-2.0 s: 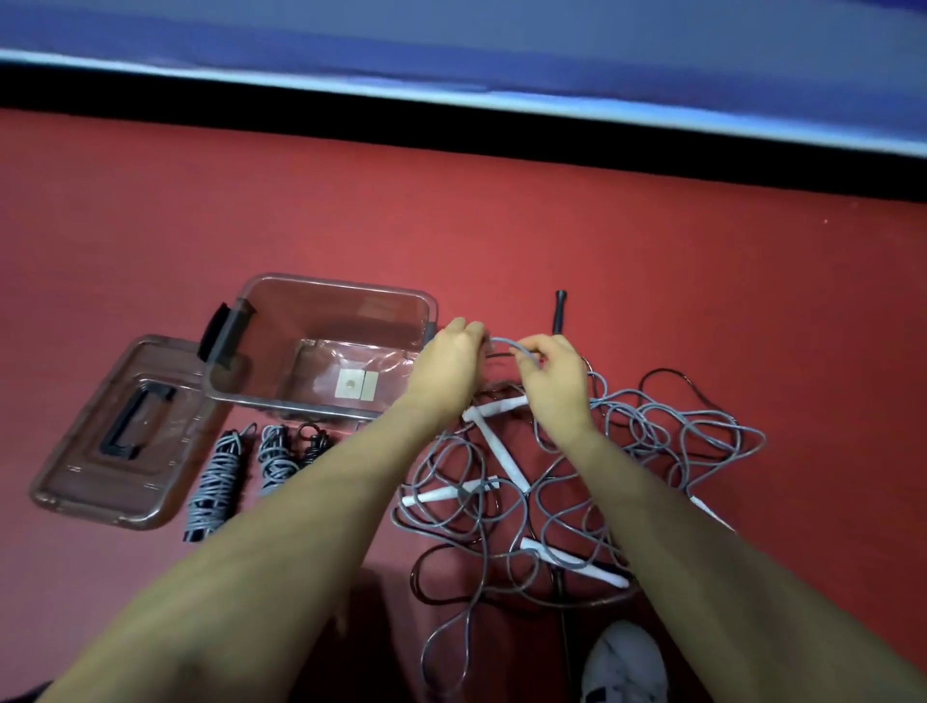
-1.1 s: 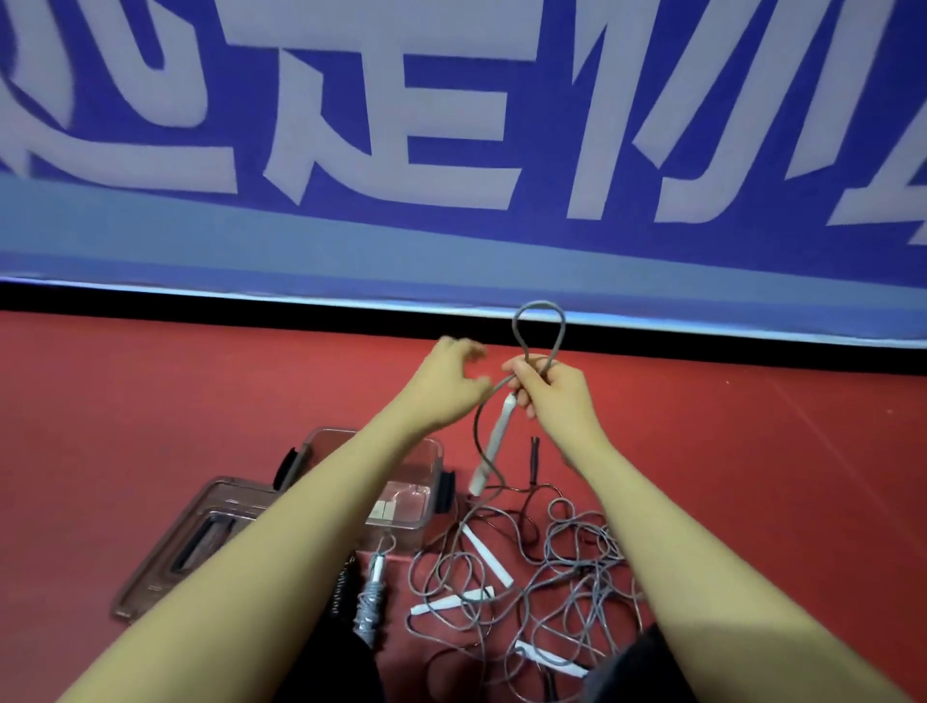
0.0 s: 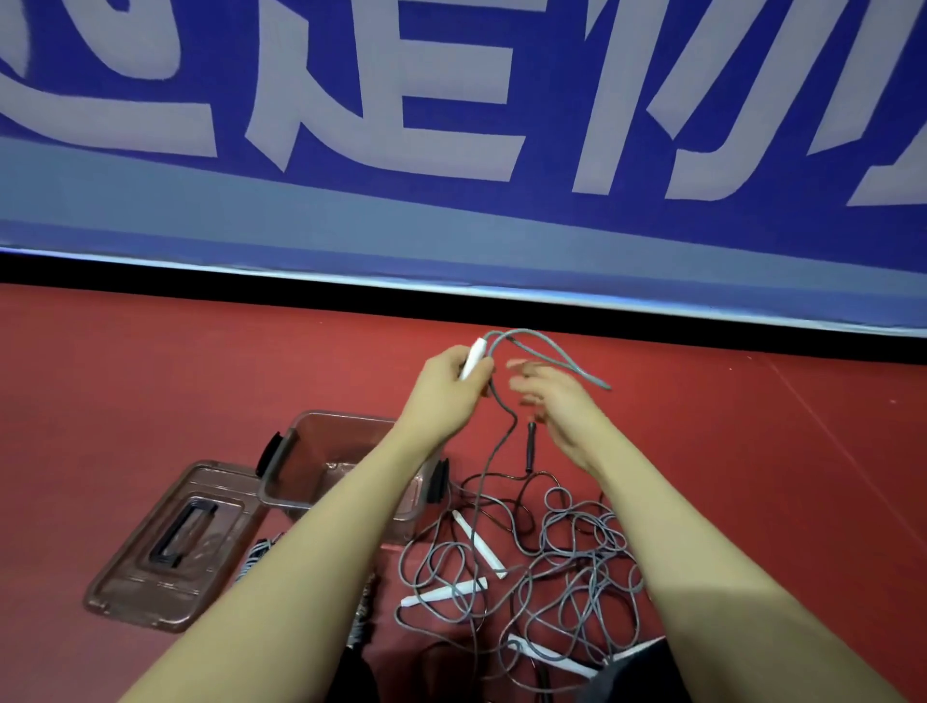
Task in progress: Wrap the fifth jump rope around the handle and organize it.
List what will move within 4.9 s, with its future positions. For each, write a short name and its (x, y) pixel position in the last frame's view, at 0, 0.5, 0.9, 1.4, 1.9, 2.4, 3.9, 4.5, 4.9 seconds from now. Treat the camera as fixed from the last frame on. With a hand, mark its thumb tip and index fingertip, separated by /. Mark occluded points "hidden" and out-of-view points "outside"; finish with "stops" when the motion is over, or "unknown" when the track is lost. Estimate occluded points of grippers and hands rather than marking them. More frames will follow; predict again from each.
grey jump rope with white handles: (477, 357) (490, 390) (468, 365) (466, 381) (475, 379) (464, 354) (480, 384) (476, 393) (485, 388)
left hand: (488, 359)/(487, 381) (487, 390)/(476, 370) (479, 390)/(472, 410) (461, 339)/(464, 370) (495, 401)/(492, 406) (461, 356)/(467, 371) (493, 392)/(492, 399) (464, 369)/(479, 380) (494, 387)/(485, 412)
right hand: (508, 382)/(499, 364) (528, 357)/(513, 365) (552, 338)/(538, 336) (461, 410)/(463, 422) (512, 332)/(502, 335) (484, 405)/(474, 411) (517, 319)/(502, 322) (498, 382)/(489, 403) (518, 322)/(499, 332)

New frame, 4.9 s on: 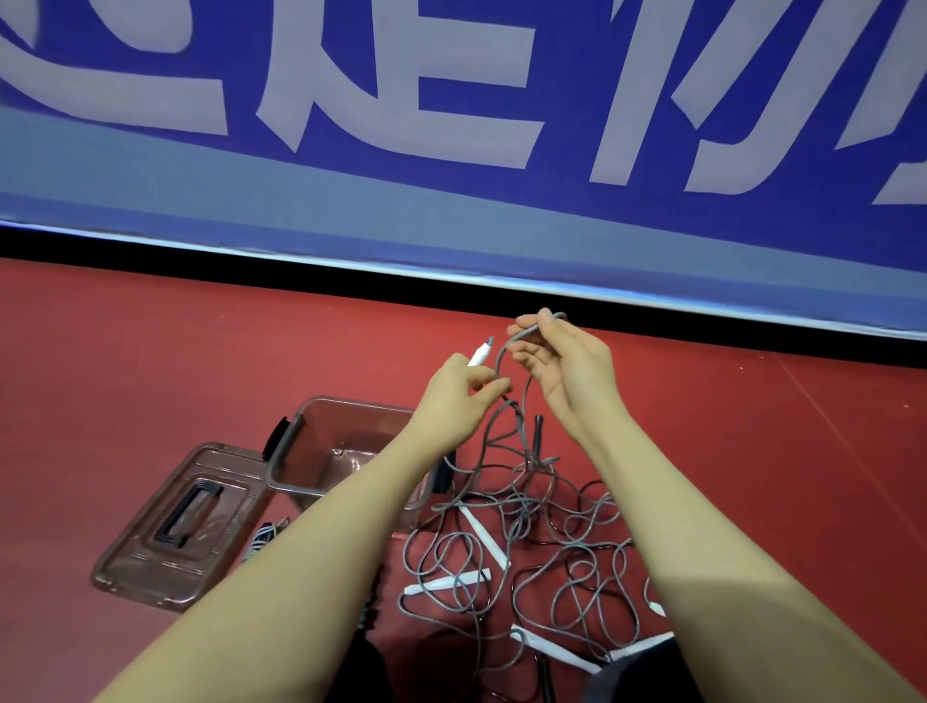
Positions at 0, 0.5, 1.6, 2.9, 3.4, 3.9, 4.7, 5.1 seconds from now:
grey jump rope with white handles: (500, 380) (493, 377) (485, 383) (499, 385) (499, 367) (505, 347) (497, 358) (484, 373)
left hand: (508, 379)/(499, 404) (494, 333)/(491, 359) (481, 325)/(495, 343) (475, 366)/(493, 352) (504, 346)/(503, 353) (501, 328)/(481, 297) (499, 346)/(492, 360) (481, 315)/(484, 330)
right hand: (537, 313)/(517, 323) (492, 394)/(481, 401) (497, 378)/(499, 383) (511, 357)/(508, 369) (569, 328)/(532, 325) (522, 373)/(512, 389) (538, 341)/(523, 335) (489, 413)/(498, 422)

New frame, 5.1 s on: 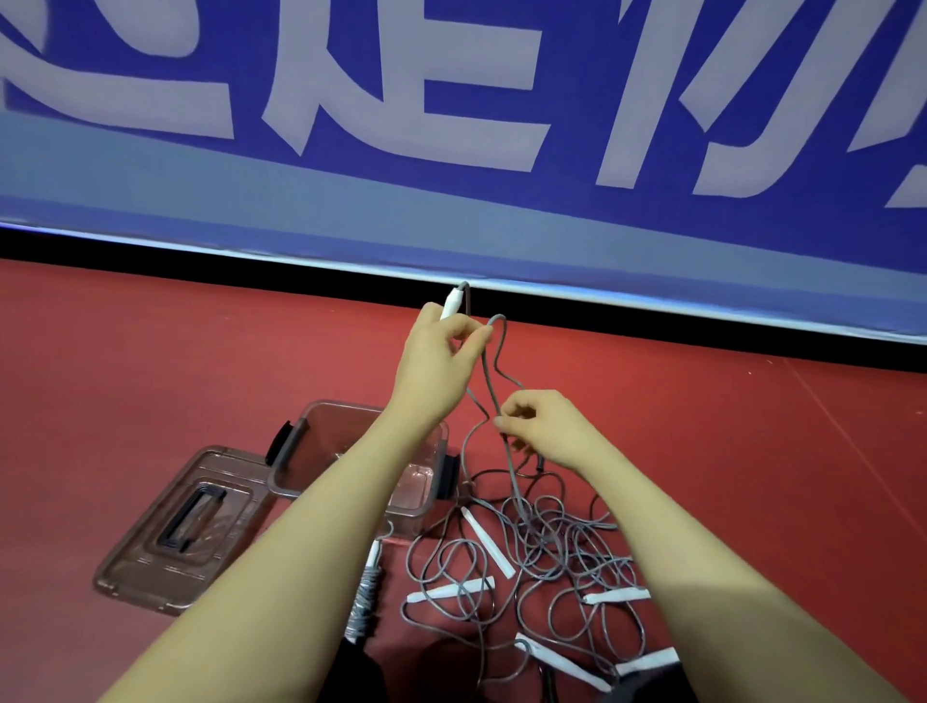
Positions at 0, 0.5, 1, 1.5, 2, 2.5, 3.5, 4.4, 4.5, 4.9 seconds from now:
grey jump rope with white handles: (490, 380) (516, 379) (505, 369) (492, 371) (499, 373) (482, 385) (474, 368) (468, 343) (452, 338) (422, 319)
left hand: (486, 321)/(490, 336) (522, 401)/(525, 404) (514, 368)/(516, 368) (487, 330)/(499, 326) (506, 385)/(508, 393) (480, 348)/(493, 349) (457, 367)/(455, 357) (475, 338)/(459, 364) (479, 342)/(461, 362) (489, 304)/(445, 308)
right hand: (494, 420)/(503, 430) (558, 309)/(548, 315) (525, 377)/(512, 357) (484, 376)/(483, 392) (548, 320)/(534, 327) (485, 387)/(483, 395) (504, 382)/(479, 351) (500, 353)/(492, 347) (490, 368)/(484, 373) (480, 363)/(468, 404)

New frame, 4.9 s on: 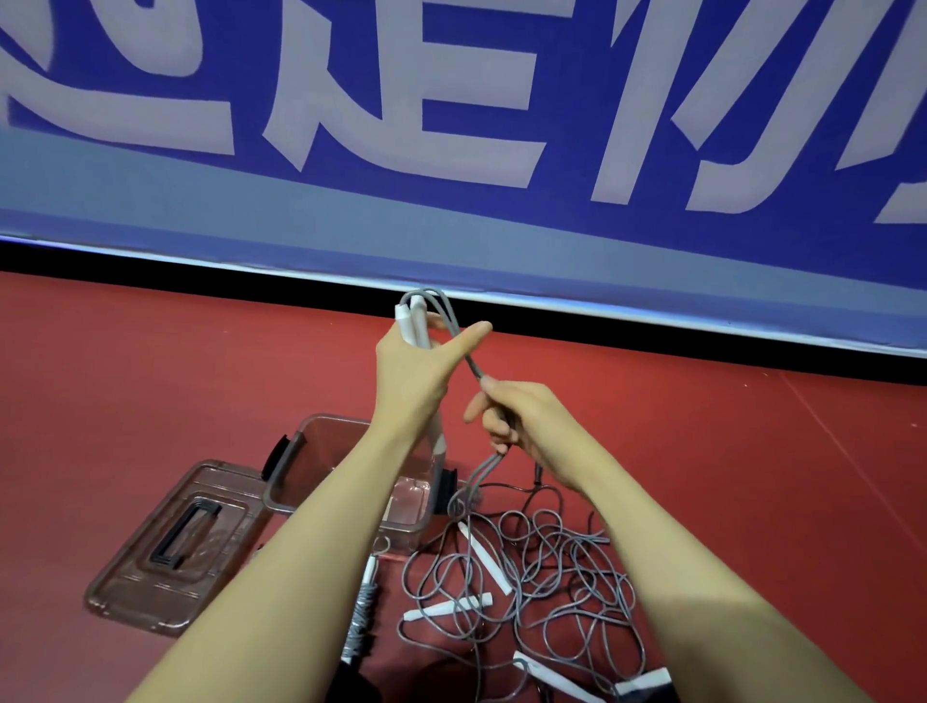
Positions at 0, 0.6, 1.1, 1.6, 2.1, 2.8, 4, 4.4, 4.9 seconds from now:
grey jump rope with white handles: (420, 336) (463, 383) (458, 375) (489, 415) (478, 404) (472, 373) (510, 378) (455, 356) (489, 425)
left hand: (486, 322)/(443, 326) (474, 313)/(464, 350) (453, 309)/(460, 325) (475, 425)/(475, 365) (450, 398)/(441, 389) (444, 382)/(435, 374) (473, 391)/(470, 382) (419, 371)/(414, 371) (450, 406)/(455, 403)
right hand: (477, 379)/(465, 421) (509, 368)/(493, 394) (515, 359)/(499, 399) (519, 360)/(515, 409) (509, 401)/(496, 371) (504, 389)/(499, 406) (522, 386)/(506, 377) (476, 424)/(489, 428) (526, 388)/(520, 370)

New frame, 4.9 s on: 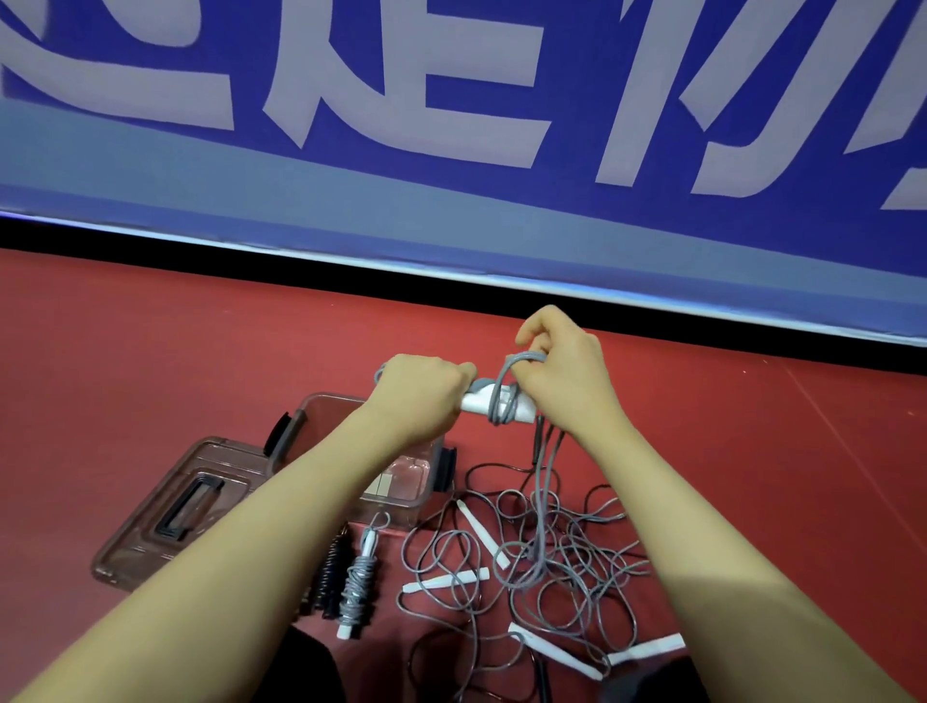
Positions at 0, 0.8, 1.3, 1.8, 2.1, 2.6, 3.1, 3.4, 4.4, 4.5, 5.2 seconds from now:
grey jump rope with white handles: (490, 400) (479, 335) (469, 385) (498, 412) (507, 362) (460, 336) (489, 404) (502, 438) (462, 338) (464, 355) (492, 436)
left hand: (451, 381)/(455, 378) (458, 355)/(451, 356) (428, 389)/(430, 380) (460, 390)/(463, 395) (473, 381)/(478, 349) (421, 356)/(416, 330) (440, 387)/(448, 379) (450, 418)/(455, 414) (439, 359)/(425, 339) (428, 371)/(422, 348) (413, 450)/(439, 431)
right hand: (526, 364)/(521, 345) (485, 392)/(494, 390) (500, 381)/(489, 380) (504, 365)/(533, 357) (520, 363)/(515, 352) (475, 392)/(493, 399) (490, 348)/(509, 364) (487, 365)/(530, 364) (461, 388)/(478, 393) (466, 401)/(497, 407) (510, 385)/(518, 392)

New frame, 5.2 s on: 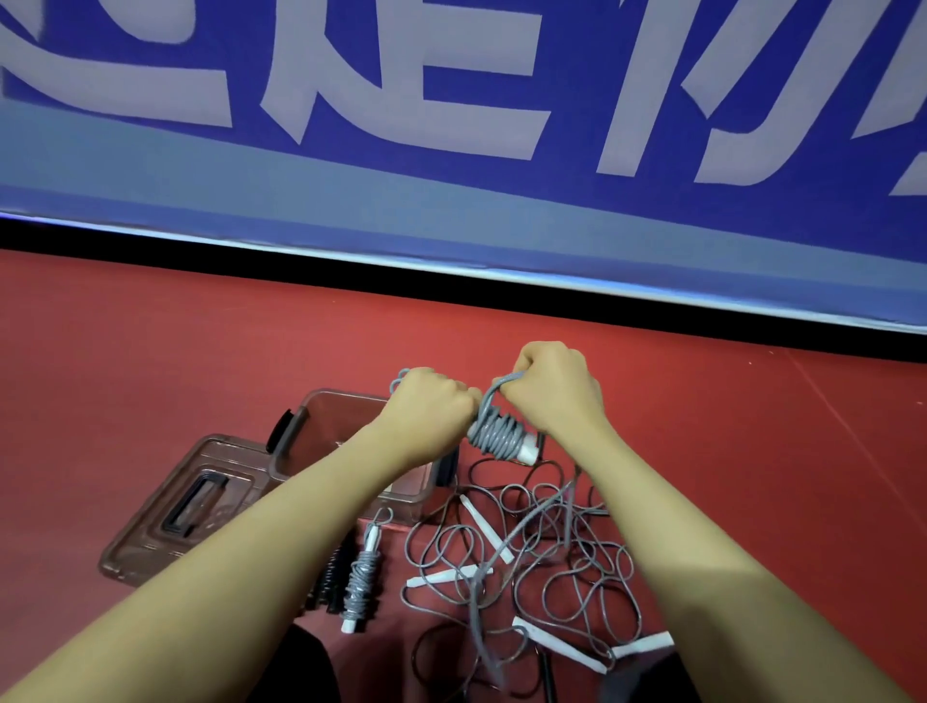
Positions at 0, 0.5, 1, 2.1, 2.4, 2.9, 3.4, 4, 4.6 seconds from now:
grey jump rope with white handles: (492, 431) (503, 393) (460, 322) (490, 431) (497, 432) (461, 306) (456, 373) (479, 426) (462, 300)
left hand: (414, 445)/(439, 426) (484, 396)/(490, 346) (443, 353)/(431, 328) (439, 397)/(435, 401) (473, 361)/(450, 384) (437, 336)/(418, 314) (413, 365)/(434, 337) (415, 410)/(420, 405) (454, 336)/(428, 327)
right hand: (510, 379)/(518, 386) (521, 381)/(522, 383) (506, 381)/(490, 367) (495, 339)/(505, 391) (500, 353)/(537, 383) (475, 361)/(496, 366) (487, 382)/(479, 386) (489, 373)/(504, 379) (486, 350)/(510, 350)

